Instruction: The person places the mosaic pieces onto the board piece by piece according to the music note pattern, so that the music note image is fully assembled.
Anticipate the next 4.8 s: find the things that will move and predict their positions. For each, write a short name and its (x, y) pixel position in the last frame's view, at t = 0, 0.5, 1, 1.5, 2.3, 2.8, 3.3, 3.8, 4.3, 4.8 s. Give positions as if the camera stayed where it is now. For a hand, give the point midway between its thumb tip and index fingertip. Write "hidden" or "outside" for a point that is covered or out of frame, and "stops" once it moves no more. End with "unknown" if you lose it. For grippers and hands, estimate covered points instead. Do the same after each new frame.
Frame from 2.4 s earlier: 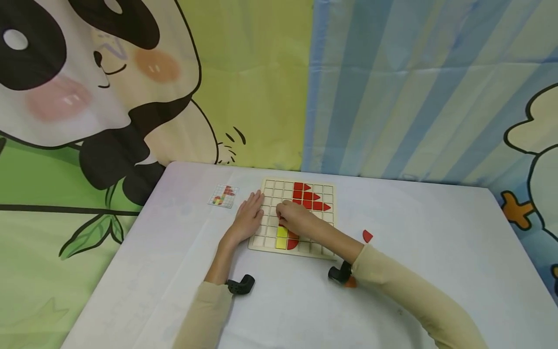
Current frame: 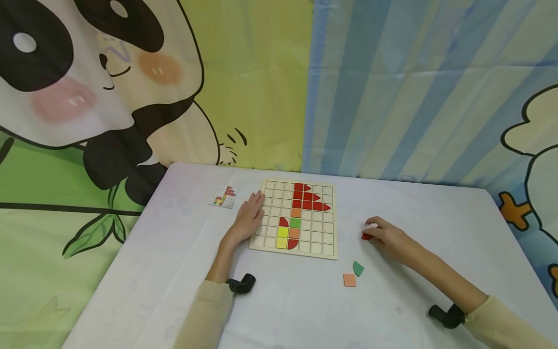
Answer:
red quarter-circle mosaic piece: (366, 236) (346, 229) (272, 223) stops
right hand: (365, 240) (344, 235) (272, 229) (272, 226) (273, 227) (315, 240) (358, 268) (348, 281) stops

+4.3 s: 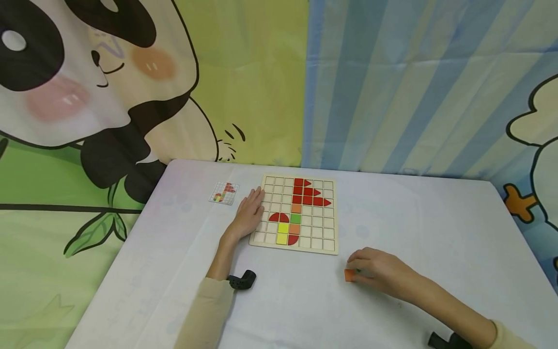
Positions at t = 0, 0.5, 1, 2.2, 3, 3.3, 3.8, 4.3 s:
orange square mosaic piece: (350, 275) (349, 275) (328, 254) hidden (270, 227) stops
right hand: (349, 278) (351, 279) (324, 259) (268, 225) (268, 231) (272, 233) (325, 243) (356, 266)

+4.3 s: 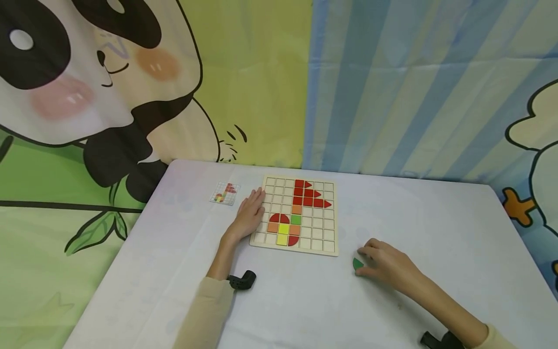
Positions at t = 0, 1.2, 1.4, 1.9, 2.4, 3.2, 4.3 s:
green quarter-circle mosaic piece: (357, 264) (292, 243) (276, 242) (269, 237) stops
right hand: (356, 267) (292, 249) (276, 248) (269, 242) (269, 243) (276, 245) (273, 250)

